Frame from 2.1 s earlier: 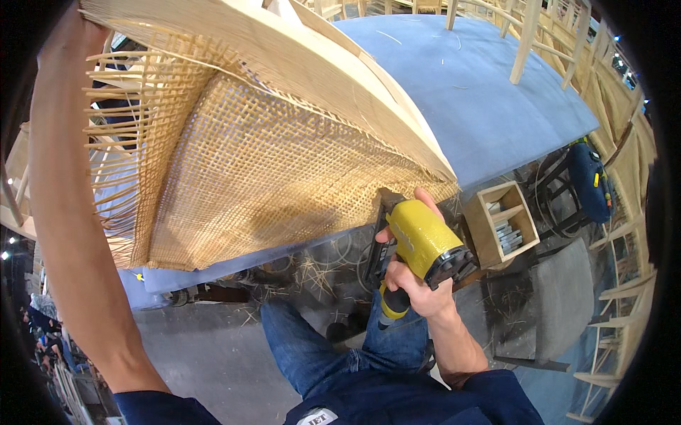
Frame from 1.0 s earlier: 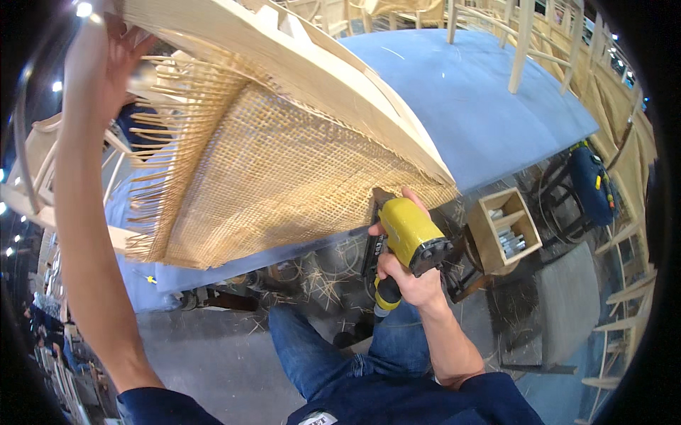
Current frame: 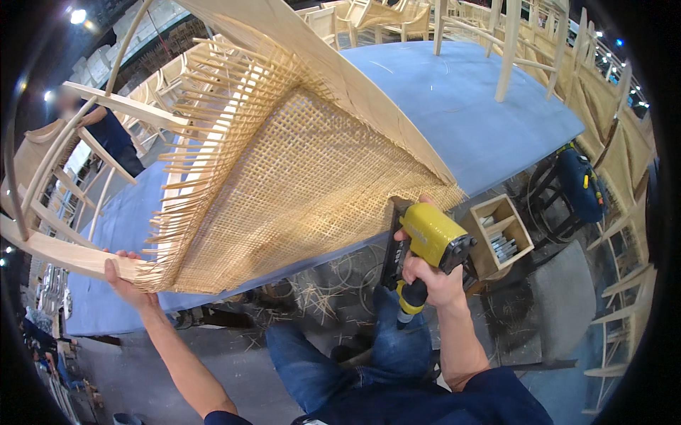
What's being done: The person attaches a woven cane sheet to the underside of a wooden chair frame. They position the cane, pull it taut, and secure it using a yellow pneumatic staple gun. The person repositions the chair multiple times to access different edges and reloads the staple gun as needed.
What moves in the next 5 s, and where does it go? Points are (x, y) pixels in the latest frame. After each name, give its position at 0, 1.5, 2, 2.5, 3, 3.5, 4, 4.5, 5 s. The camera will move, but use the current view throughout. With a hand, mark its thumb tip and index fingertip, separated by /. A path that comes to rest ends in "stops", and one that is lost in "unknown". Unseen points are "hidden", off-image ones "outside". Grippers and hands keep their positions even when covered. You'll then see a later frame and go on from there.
yellow pneumatic staple gun: (428, 241) (415, 245) (407, 248) (399, 254) (392, 253) (386, 257) (382, 258) (382, 259) (390, 229)
left hand: (106, 260)/(108, 249) (108, 259)/(120, 249) (106, 266)/(118, 256) (106, 265)/(117, 257) (108, 261)/(118, 253) (110, 260)/(121, 251) (112, 256)/(123, 247) (110, 260)/(122, 252) (120, 254)/(130, 246)
right hand: (410, 264)/(424, 200) (395, 267)/(409, 199) (386, 273)/(400, 204) (380, 279)/(390, 211) (372, 279)/(384, 207) (367, 282)/(379, 209) (363, 283)/(373, 211) (362, 284)/(372, 211) (376, 255)/(379, 191)

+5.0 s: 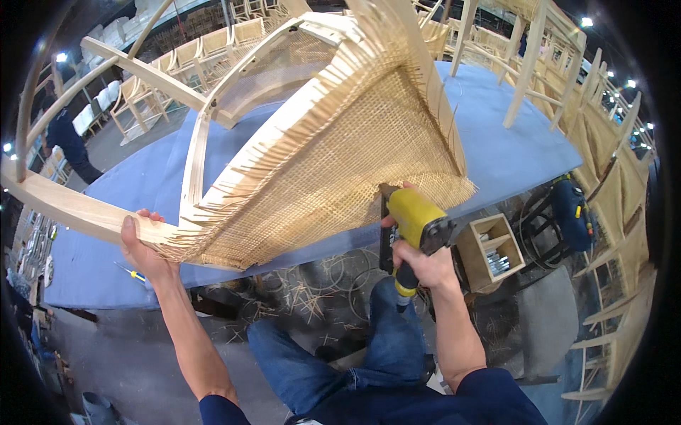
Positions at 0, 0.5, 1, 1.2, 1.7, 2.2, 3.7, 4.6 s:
wooden chair with woven cane: (298, 133) (303, 143) (309, 147) (304, 142) (294, 144) (302, 141) (283, 138) (283, 138)
yellow pneumatic staple gun: (413, 226) (416, 229) (413, 227) (412, 230) (409, 233) (411, 274) (297, 369) (293, 383)
left hand: (125, 220)/(136, 213) (131, 225)/(142, 216) (131, 226)/(142, 217) (133, 223)/(145, 214) (137, 220)/(148, 213) (135, 223)/(145, 214) (259, 366)/(277, 350) (260, 368)/(275, 356)
right hand: (397, 249)/(405, 191) (399, 253)/(408, 190) (399, 250)/(406, 189) (395, 252)/(405, 189) (392, 258)/(401, 192) (396, 296)/(403, 239) (315, 362)/(307, 355) (326, 395)/(310, 375)

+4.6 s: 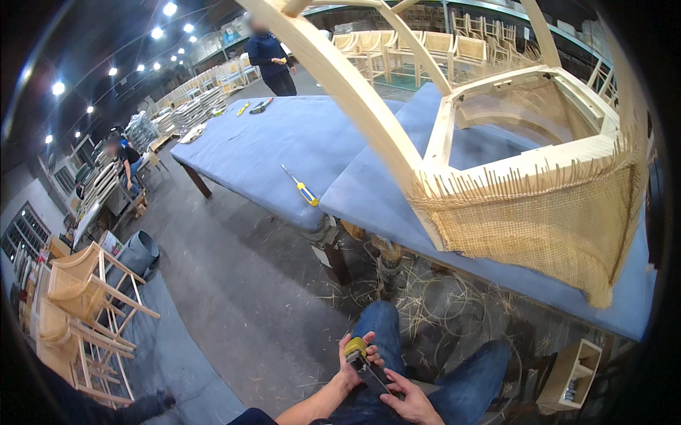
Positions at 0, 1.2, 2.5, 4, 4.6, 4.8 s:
yellow pneumatic staple gun: (365, 367) (353, 361) (369, 364) (370, 366) (373, 365) (400, 360)
strip of staples: hidden hidden hidden hidden (583, 369) (545, 363)
left hand: (347, 334)/(371, 334) (334, 326)/(355, 324) (344, 325)/(367, 327) (344, 326)/(366, 327) (345, 326)/(368, 326) (376, 314)/(400, 320)
right hand: (382, 396)/(387, 371) (567, 389)/(569, 385) (577, 383)/(578, 383) (577, 390)/(578, 388) (579, 380)/(584, 374) (536, 380)/(546, 369)

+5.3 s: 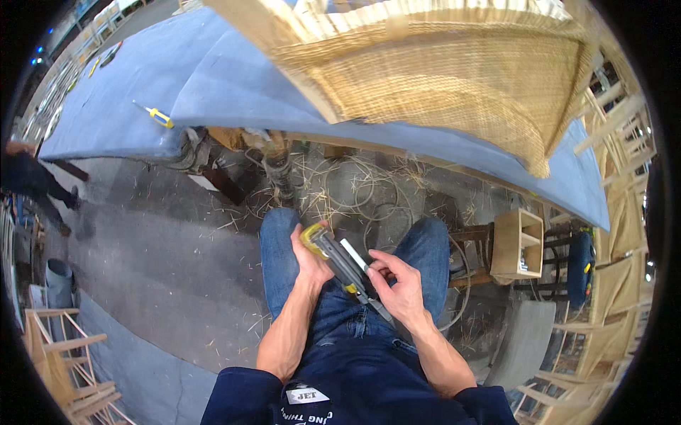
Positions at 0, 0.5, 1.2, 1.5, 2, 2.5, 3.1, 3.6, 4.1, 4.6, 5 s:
yellow pneumatic staple gun: (336, 261) (330, 252) (325, 263) (349, 262) (341, 269) (356, 262) (374, 254) (378, 258) (362, 268) (382, 251) (442, 250)
strip of staples: (354, 255) (337, 242) (313, 252) (314, 245) (295, 248) (316, 241) (348, 233) hidden hidden hidden hidden
left hand: (298, 223)/(325, 221) (297, 224)/(324, 222) (288, 223)/(307, 219) (291, 211)/(309, 209) (287, 219)/(303, 215) (299, 203)/(312, 204) (300, 199)/(327, 195) (316, 213)/(346, 209) (327, 241)/(326, 219) (318, 232)/(350, 215) (426, 265)/(409, 231)
right hand: (373, 271)/(373, 251) (354, 261)/(354, 242) (387, 267)/(389, 241) (408, 307)/(405, 284) (411, 312)/(406, 292) (413, 321)/(417, 285) (438, 316)/(443, 285) (408, 309)/(416, 270) (399, 320)/(414, 276) (404, 295)/(427, 258) (414, 285)/(474, 237)

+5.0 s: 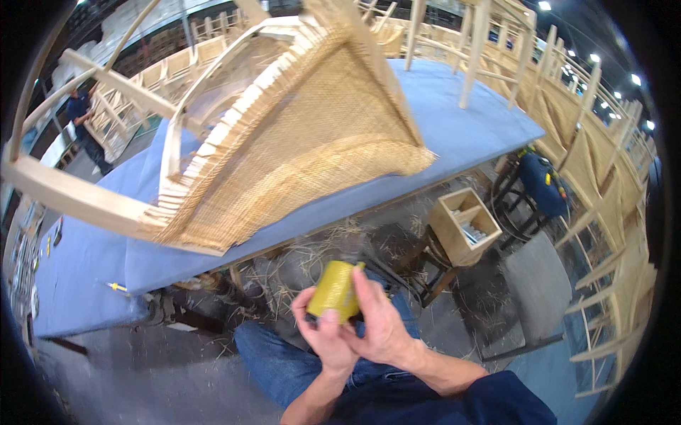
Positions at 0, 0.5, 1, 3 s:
wooden chair with woven cane: (261, 127) (261, 127) (260, 136) (252, 143)
yellow pneumatic staple gun: (340, 292) (405, 247) (382, 201) (360, 190)
left hand: (328, 311)/(311, 291) (57, 226)/(51, 215) (55, 196)/(66, 184) (56, 197)/(73, 181)
right hand: (338, 328)/(357, 270) (394, 261)/(394, 235) (368, 220)/(376, 170) (349, 208)/(356, 156)

